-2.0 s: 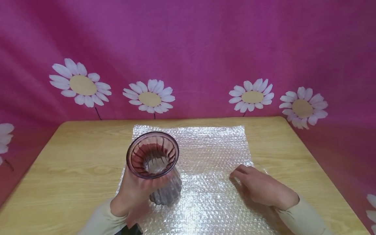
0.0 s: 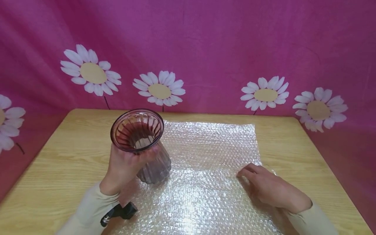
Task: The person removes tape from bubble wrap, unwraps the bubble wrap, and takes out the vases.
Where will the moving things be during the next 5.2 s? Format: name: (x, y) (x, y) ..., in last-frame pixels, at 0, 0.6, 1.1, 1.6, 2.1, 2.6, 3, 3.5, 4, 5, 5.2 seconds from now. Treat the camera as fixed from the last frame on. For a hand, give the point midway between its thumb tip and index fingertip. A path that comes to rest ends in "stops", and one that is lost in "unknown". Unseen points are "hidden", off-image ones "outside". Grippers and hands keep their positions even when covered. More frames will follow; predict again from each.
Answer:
ribbed purple glass vase: (144, 149) (137, 144) (133, 141) (128, 139) (124, 137) (122, 135) (120, 134) (117, 134) (114, 133) (111, 133) (110, 133)
left hand: (155, 132) (148, 127) (144, 126) (139, 123) (135, 121) (134, 120) (131, 119) (128, 117) (126, 117) (123, 116) (122, 116)

